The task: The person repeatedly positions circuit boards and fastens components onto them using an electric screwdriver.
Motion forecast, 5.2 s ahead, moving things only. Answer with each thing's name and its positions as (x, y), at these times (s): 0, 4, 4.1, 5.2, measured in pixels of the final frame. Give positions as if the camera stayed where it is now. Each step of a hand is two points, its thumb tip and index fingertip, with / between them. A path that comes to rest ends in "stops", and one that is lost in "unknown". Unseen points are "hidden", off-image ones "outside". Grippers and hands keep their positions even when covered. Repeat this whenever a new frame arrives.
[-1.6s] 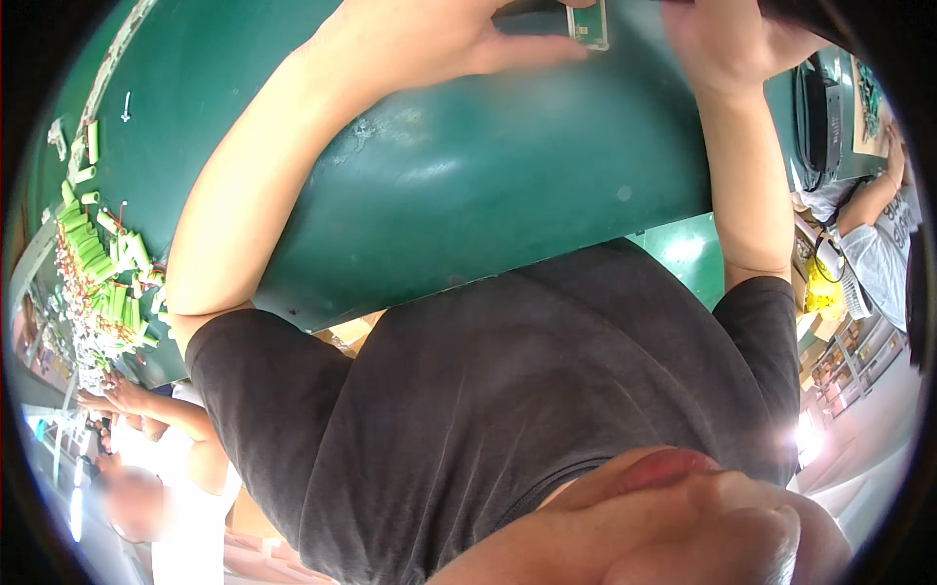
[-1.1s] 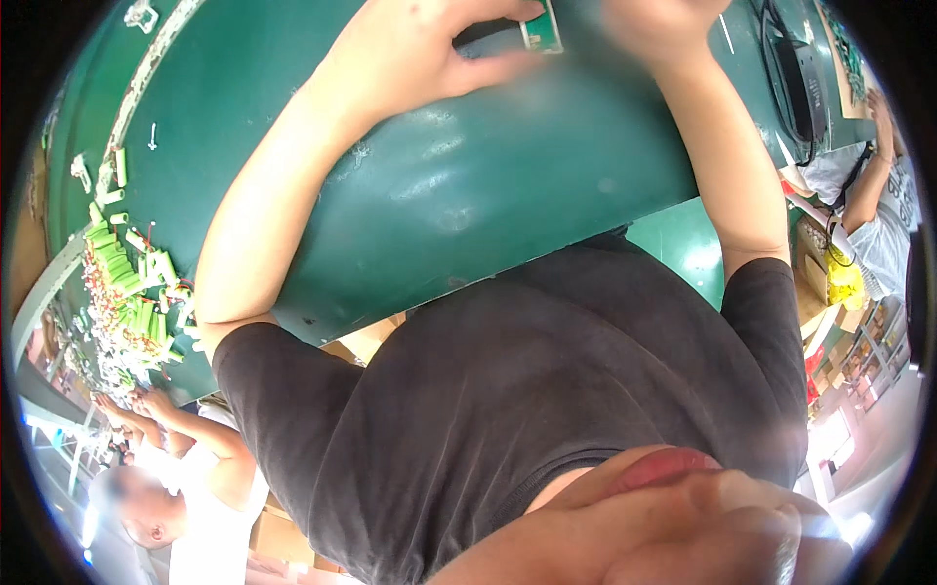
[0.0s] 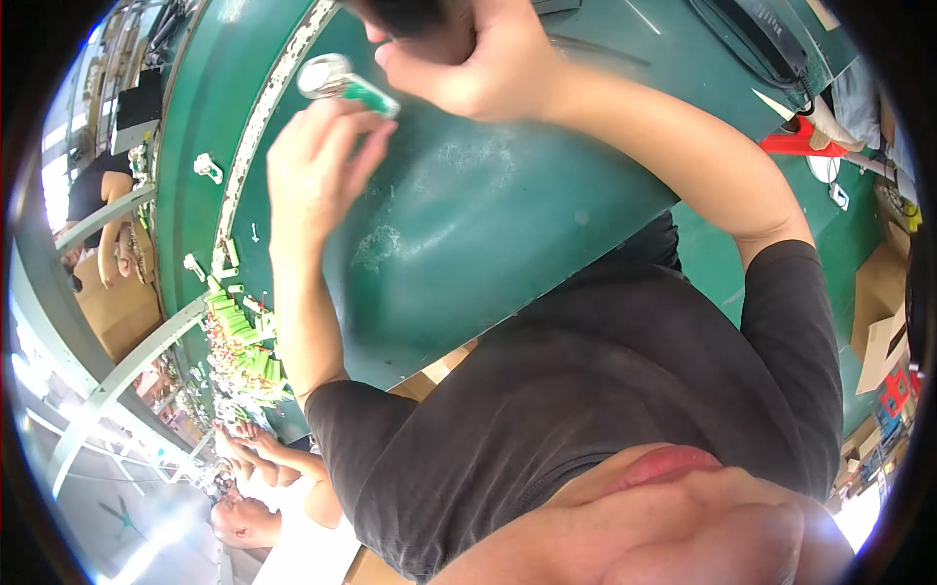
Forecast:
clear housing with green circuit board: hidden (280, 233) (275, 237) (314, 125)
left hand: (387, 129)/(374, 122) (474, 127)/(452, 115) (474, 125)/(452, 113) (382, 114)/(361, 92)
right hand: (404, 51)/outside (377, 31)/(355, 22) (375, 59)/(358, 25) (367, 50)/outside

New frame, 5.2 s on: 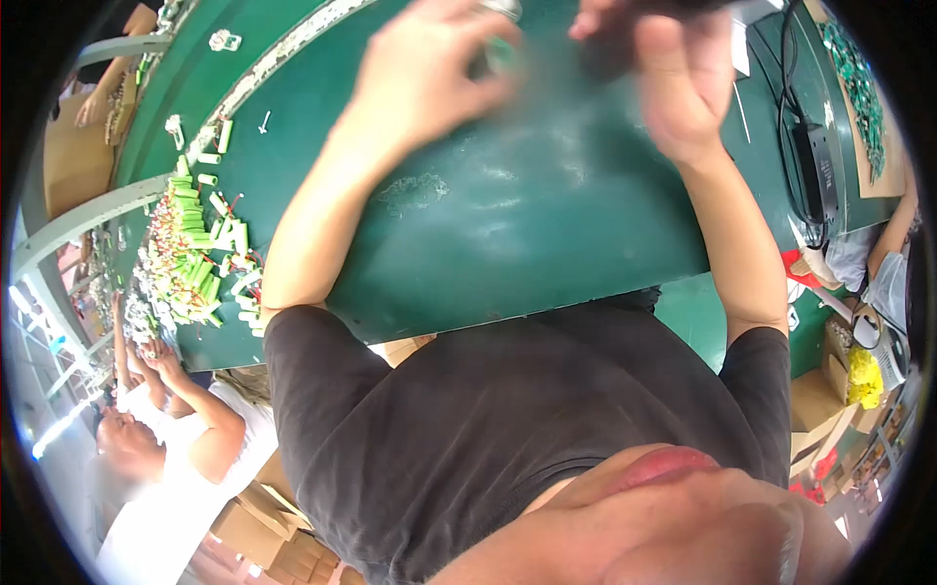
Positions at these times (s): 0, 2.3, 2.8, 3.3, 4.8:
black electric screwdriver: (630, 32) hidden hidden (592, 62) hidden
clear housing with green circuit board: (499, 37) hidden hidden (197, 128) (197, 128)
clear housing with green circuit board: hidden (536, 134) (533, 130) (548, 90) (255, 27)
left hand: (487, 71)/(481, 39) (554, 142)/(555, 116) (553, 144)/(551, 122) (558, 135)/(555, 111) (561, 110)/(578, 94)

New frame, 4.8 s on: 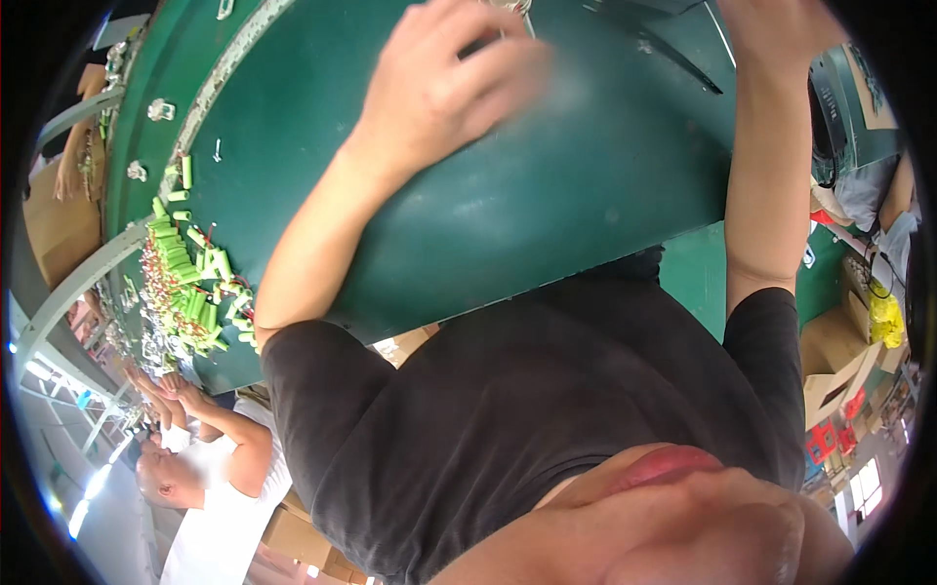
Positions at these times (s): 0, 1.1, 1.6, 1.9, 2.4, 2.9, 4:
clear housing with green circuit board: (515, 15) (496, 83) (482, 90) (471, 78) hidden hidden hidden
left hand: (522, 69)/(537, 49) (529, 92)/(535, 56) (518, 92)/(520, 54) (525, 88)/(524, 49) outside outside outside

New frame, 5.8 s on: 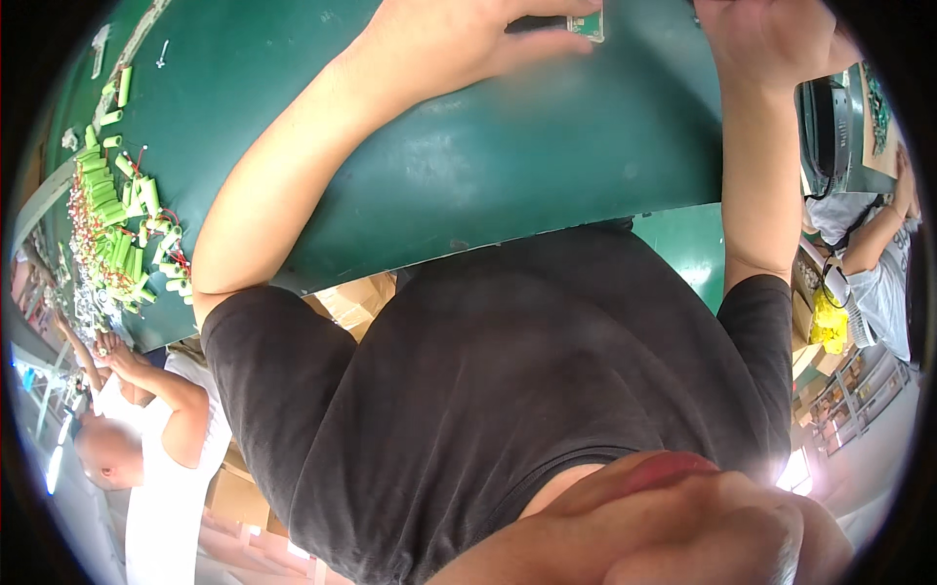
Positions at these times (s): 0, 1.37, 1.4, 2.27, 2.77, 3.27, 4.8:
clear housing with green circuit board: (586, 20) outside hidden hidden hidden hidden hidden
left hand: (565, 44)/(586, 2) outside unknown

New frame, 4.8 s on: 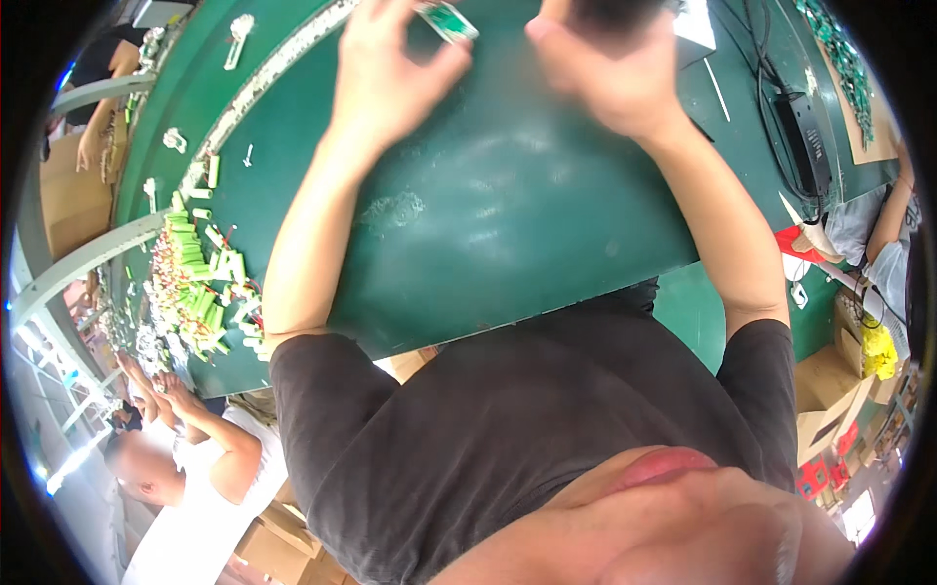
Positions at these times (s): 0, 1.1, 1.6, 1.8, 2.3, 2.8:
black electric screwdriver: (615, 15) hidden hidden (688, 42) (643, 57) (635, 62)
clear housing with green circuit board: (444, 19) outside stops
clear housing with green circuit board: hidden outside (519, 81) (545, 106) (545, 120) (543, 125)
left hand: (462, 42)/outside (438, 8)/outside (533, 121)/(538, 100) (547, 139)/(553, 118) (543, 151)/(550, 129) (541, 157)/(544, 133)

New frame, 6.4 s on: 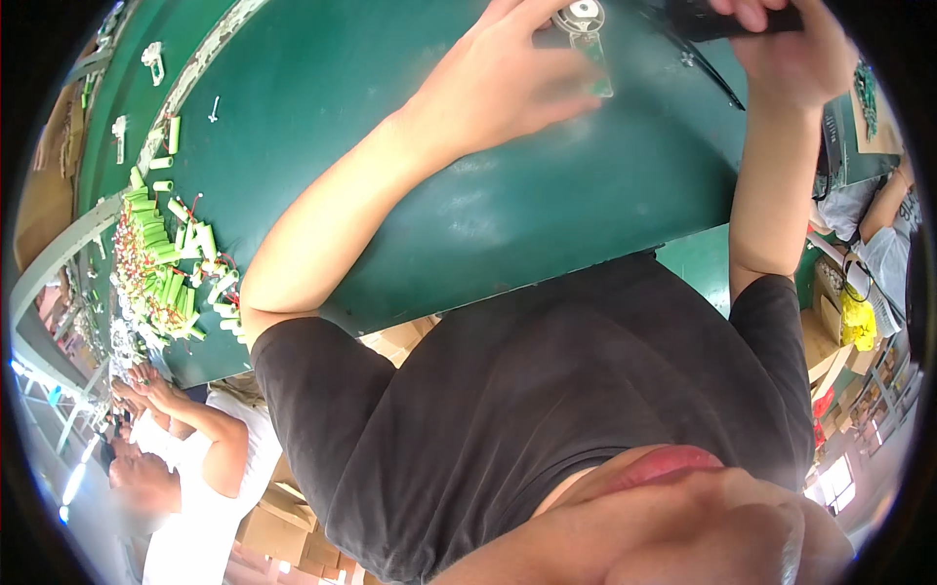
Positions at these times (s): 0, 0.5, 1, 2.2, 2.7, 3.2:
black electric screwdriver: hidden (663, 29) (744, 14) hidden hidden hidden
clear housing with green circuit board: (587, 44) (590, 53) (539, 22) (584, 27) (603, 64) (607, 72)
left hand: (578, 87)/(589, 60) (581, 100)/(586, 73) (537, 47)/(530, 3) (593, 77)/(612, 73) (597, 88)/(605, 51) (595, 90)/(598, 58)

